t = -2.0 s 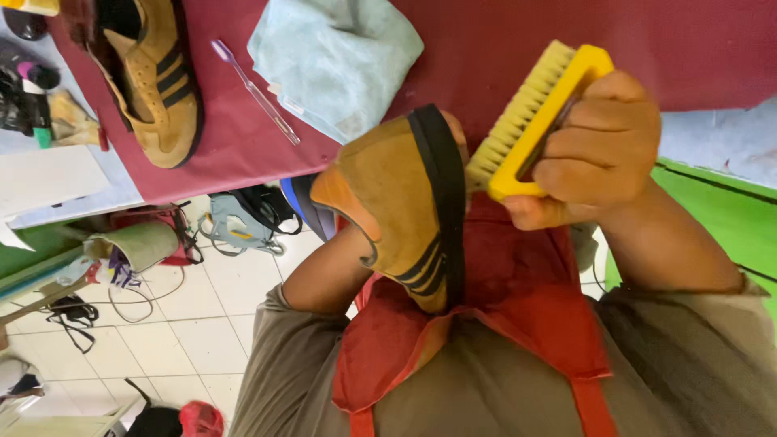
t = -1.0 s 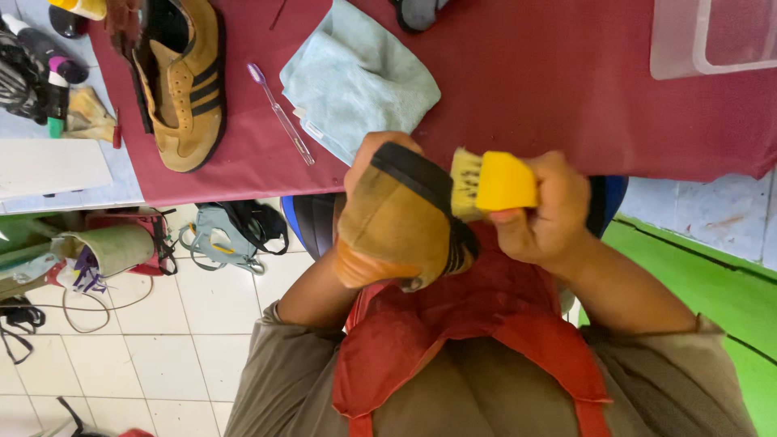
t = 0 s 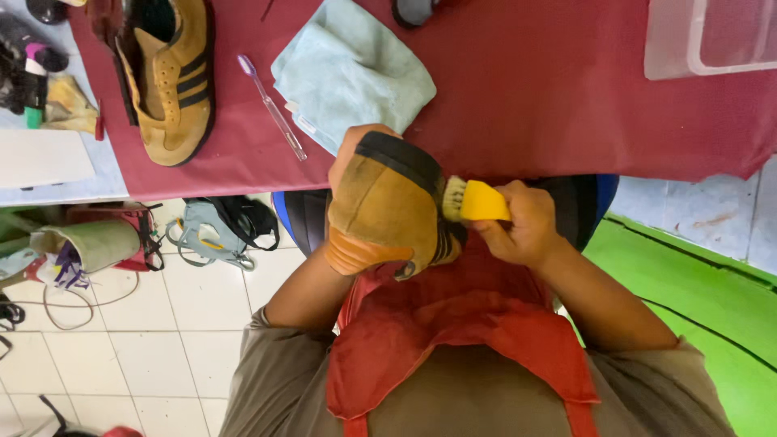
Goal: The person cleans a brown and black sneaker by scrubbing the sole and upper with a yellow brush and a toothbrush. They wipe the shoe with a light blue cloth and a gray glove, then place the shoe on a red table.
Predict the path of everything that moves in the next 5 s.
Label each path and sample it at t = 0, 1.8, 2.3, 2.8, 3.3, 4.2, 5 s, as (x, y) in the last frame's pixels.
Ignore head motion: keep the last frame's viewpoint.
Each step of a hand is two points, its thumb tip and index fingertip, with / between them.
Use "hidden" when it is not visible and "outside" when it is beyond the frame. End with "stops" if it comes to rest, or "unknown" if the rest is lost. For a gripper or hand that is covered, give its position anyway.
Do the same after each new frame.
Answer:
brown sneaker with black stripes: (388, 209) (490, 104) (484, 111) (446, 126) (385, 113) (389, 102) (393, 91)
yellow scrub brush: (476, 200) (555, 130) (544, 122) outside outside outside (478, 147)
light blue cloth: (352, 75) hidden outside outside outside hidden hidden
right hand: (487, 218)/(502, 205) (502, 182)/(548, 156) (545, 147)/(556, 152) outside unknown

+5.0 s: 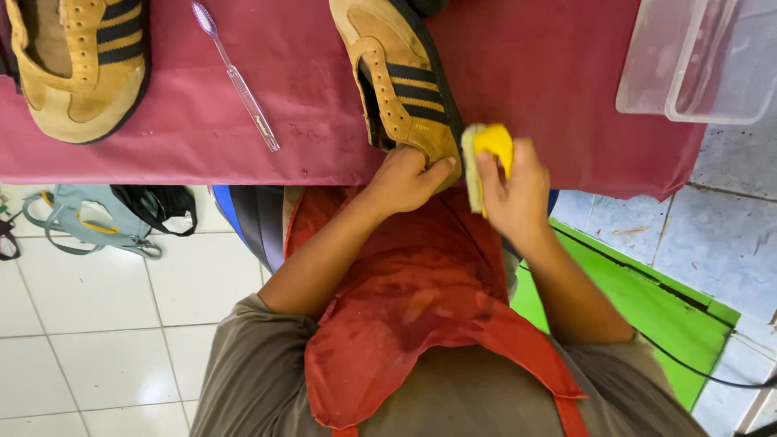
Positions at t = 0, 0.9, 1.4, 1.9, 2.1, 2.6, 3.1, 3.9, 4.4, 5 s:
brown sneaker with black stripes: (404, 87) (407, 89) (406, 83) (409, 77) (409, 79) (410, 81) (411, 76) (409, 71) (408, 76) (418, 80)
yellow scrub brush: (487, 161) (488, 164) (483, 152) (483, 133) (480, 120) (483, 120) (484, 120) (483, 127) (478, 120) (494, 146)
left hand: (456, 158)/(432, 184) (452, 169)/(429, 179) (451, 168)/(433, 176) (458, 158)/(434, 175) (459, 153)/(436, 174) (456, 160)/(448, 166) (456, 160)/(445, 166) (454, 160)/(450, 156) (455, 159)/(452, 154) (462, 157)/(455, 169)
right hand: (484, 153)/(505, 158) (483, 156)/(505, 163) (483, 151)/(502, 155) (481, 133)/(506, 139) (478, 112)/(502, 120) (481, 113)/(505, 119) (485, 110)/(505, 119) (480, 119)/(502, 124) (481, 113)/(501, 121) (490, 155)/(502, 160)

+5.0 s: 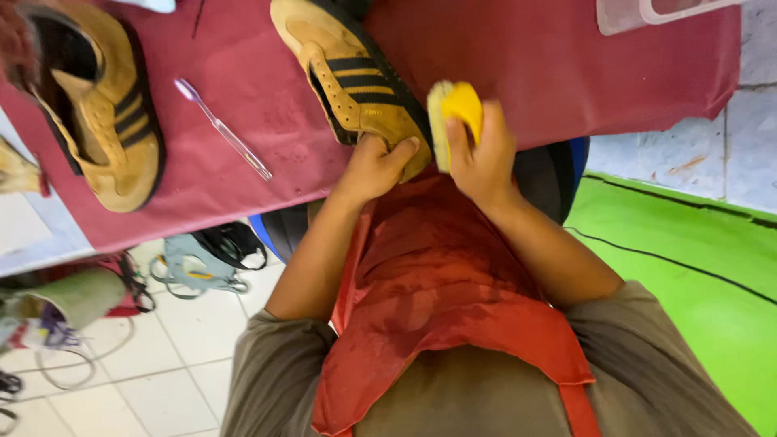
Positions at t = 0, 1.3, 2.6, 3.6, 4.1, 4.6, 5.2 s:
yellow scrub brush: (453, 119) (408, 80) (427, 96) (430, 100) (431, 92) (430, 102) (416, 66)
right hand: (448, 129)/(469, 130) (405, 67)/(433, 74) (417, 86)/(449, 86) (429, 87)/(453, 95) (431, 80)/(452, 91) (422, 89)/(452, 95) (404, 55)/(439, 59)

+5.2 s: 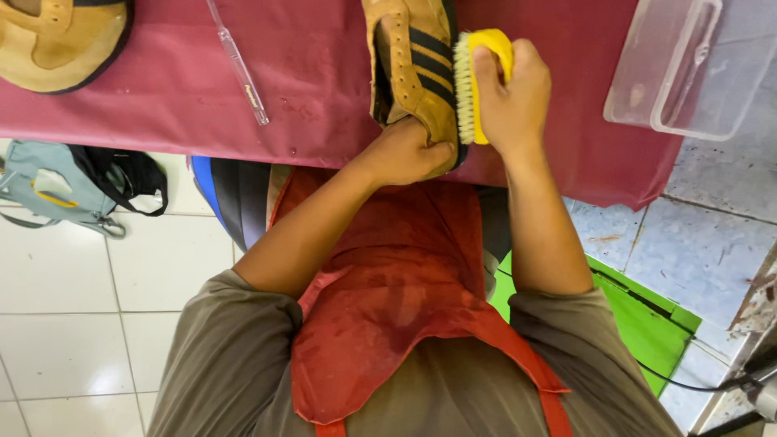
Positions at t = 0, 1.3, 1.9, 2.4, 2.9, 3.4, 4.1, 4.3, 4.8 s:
yellow scrub brush: (480, 81) (485, 148) (480, 133) (471, 118) (475, 119) (475, 119) (480, 70) (477, 167) (478, 176)
right hand: (477, 66)/(501, 84) (484, 127)/(498, 143) (479, 122)/(502, 134) (474, 109)/(495, 119) (477, 110)/(496, 122) (480, 109)/(496, 123) (485, 56)/(502, 80) (480, 146)/(497, 158) (481, 157)/(499, 168)

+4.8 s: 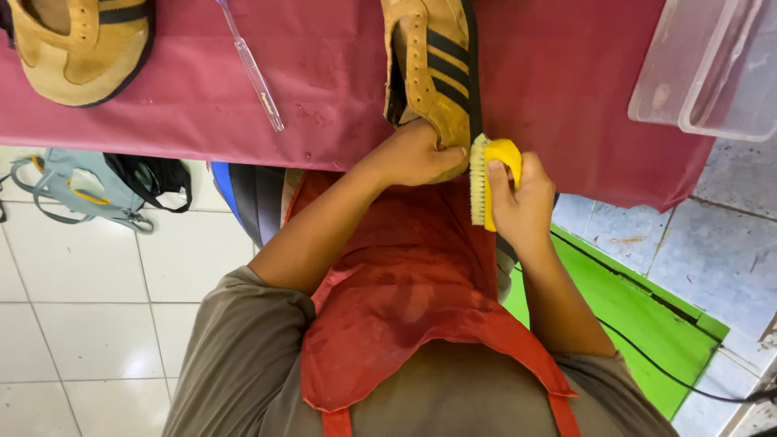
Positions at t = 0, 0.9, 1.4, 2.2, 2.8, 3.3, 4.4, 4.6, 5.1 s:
brown sneaker with black stripes: (432, 67) (434, 73) (434, 74) (428, 67) (419, 71) (415, 65) stops
yellow scrub brush: (493, 177) (499, 117) (499, 124) (492, 115) (487, 66) (477, 91) (476, 91) outside (482, 13)
left hand: (469, 150)/(457, 158) (461, 155)/(442, 160) (463, 156)/(450, 158) (463, 152)/(456, 155) (450, 158)/(447, 160) (446, 159)/(434, 174) (452, 152)/(445, 165) (441, 156)/(445, 153) (442, 156)/(442, 156)
right hand: (496, 158)/(514, 169) (506, 99)/(520, 119) (506, 107)/(521, 123) (497, 102)/(517, 113) (486, 55)/(501, 68) (482, 81)/(499, 94) (478, 87)/(496, 98) outside (482, 22)/(501, 37)

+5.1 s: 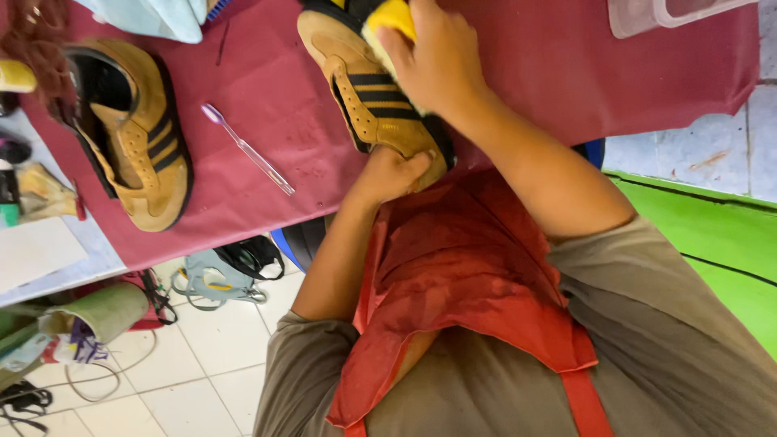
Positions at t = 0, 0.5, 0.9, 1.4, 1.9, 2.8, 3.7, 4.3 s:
brown sneaker with black stripes: (370, 97) (377, 99) (384, 95) (384, 100) (385, 105) (392, 110) (380, 120) (348, 169)
yellow scrub brush: (391, 34) (418, 72) (458, 122) (454, 118) (450, 117) (473, 166) (490, 174) (461, 235)
left hand: (429, 161)/(433, 160) (437, 154)/(437, 152) (438, 158)/(438, 155) (437, 160)/(442, 151) (436, 159)/(439, 159) (434, 158)/(443, 145) (439, 173)/(432, 151) (403, 213)/(389, 185)
right hand: (394, 42)/(419, 43) (416, 66)/(441, 59) (452, 114)/(479, 116) (455, 107)/(477, 114) (449, 105)/(474, 115) (470, 147)/(491, 155) (490, 195)/(514, 199) (459, 290)/(494, 264)

